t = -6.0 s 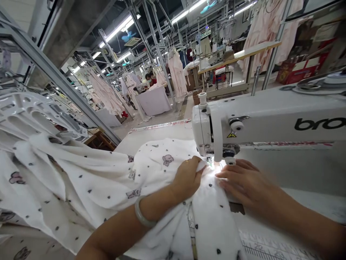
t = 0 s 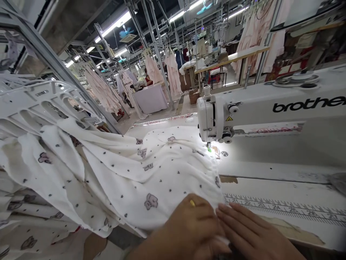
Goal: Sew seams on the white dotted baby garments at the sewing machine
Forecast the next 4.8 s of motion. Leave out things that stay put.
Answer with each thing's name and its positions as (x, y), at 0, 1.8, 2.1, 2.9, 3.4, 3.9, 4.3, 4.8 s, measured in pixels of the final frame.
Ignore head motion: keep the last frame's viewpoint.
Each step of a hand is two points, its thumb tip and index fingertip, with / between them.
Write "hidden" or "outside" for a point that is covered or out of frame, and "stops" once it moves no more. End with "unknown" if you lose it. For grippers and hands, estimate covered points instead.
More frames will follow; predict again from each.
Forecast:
large white dotted garment with elephant prints: (168, 177) (174, 160) (175, 161) (177, 163) (178, 161) (174, 157) (171, 155) (174, 158)
left hand: (228, 235)/(222, 226) (214, 166)/(215, 160) (210, 165)/(214, 163) (205, 160)/(212, 158) (205, 152)/(205, 155) (205, 169)/(210, 164) (210, 148)/(197, 159) (209, 168)/(206, 164)

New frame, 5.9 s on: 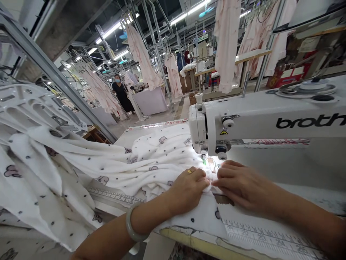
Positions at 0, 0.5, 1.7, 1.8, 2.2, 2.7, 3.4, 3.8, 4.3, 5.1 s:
large white dotted garment with elephant prints: (162, 170) (161, 164) (161, 163) (161, 162) (160, 159) (159, 158) (156, 166) (157, 165) (158, 164) (156, 158)
left hand: (203, 185)/(210, 184) (199, 177)/(206, 178) (198, 180)/(207, 176) (199, 177)/(206, 174) (198, 172)/(204, 171) (198, 172)/(202, 171) (203, 202)/(208, 193) (196, 184)/(200, 185) (202, 196)/(208, 196) (202, 178)/(204, 179)
right hand: (219, 185)/(215, 191) (215, 175)/(207, 171) (215, 176)/(209, 176) (215, 175)/(207, 172) (215, 185)/(208, 183) (214, 196)/(204, 196) (215, 216)/(216, 221) (218, 218)/(219, 222) (218, 219)/(226, 223) (217, 187)/(214, 191)

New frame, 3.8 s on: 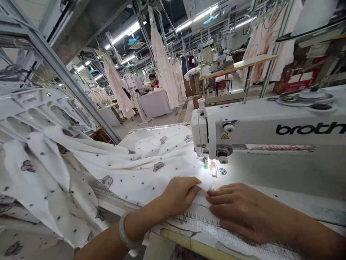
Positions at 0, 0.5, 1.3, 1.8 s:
left hand: (197, 187)/(201, 188) (203, 200)/(209, 200) (204, 181)/(205, 183) (208, 188)/(203, 191)
right hand: (218, 221)/(219, 226) (218, 222)/(226, 228) (218, 191)/(215, 195) (218, 192)/(219, 198)

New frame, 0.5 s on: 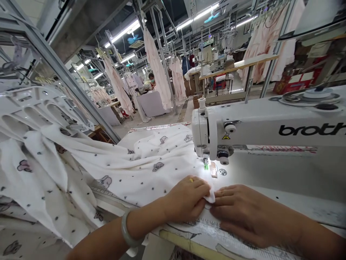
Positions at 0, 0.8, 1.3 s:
left hand: (203, 200)/(209, 201) (204, 182)/(205, 184) (208, 189)/(203, 191)
right hand: (218, 224)/(226, 230) (218, 192)/(215, 196) (218, 193)/(219, 199)

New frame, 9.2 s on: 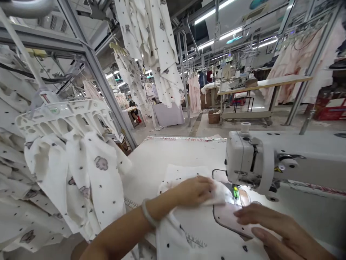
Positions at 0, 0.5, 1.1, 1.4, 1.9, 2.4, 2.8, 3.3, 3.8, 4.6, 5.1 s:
white dotted garment piece with ruffle: (189, 213) (193, 199) (196, 193) (197, 199) (197, 191) (196, 190) (193, 188) (194, 189) (186, 211) (193, 219) (193, 213)
left hand: (212, 196)/(217, 191) (229, 216)/(235, 211) (227, 203)/(236, 204) (225, 212)/(237, 214) (227, 204)/(239, 209) (227, 204)/(237, 204) (222, 199)/(234, 195) (223, 195)/(235, 194) (204, 174)/(205, 172) (230, 218)/(239, 215) (227, 210)/(238, 207)
right hand: (256, 235)/(242, 223) (245, 231)/(237, 220) (247, 224)/(238, 209) (250, 224)/(239, 208) (253, 217)/(241, 209) (247, 219)/(236, 205) (247, 216)/(238, 204) (249, 215)/(242, 208) (248, 215)/(238, 210) (248, 235)/(244, 237) (246, 215)/(236, 207)

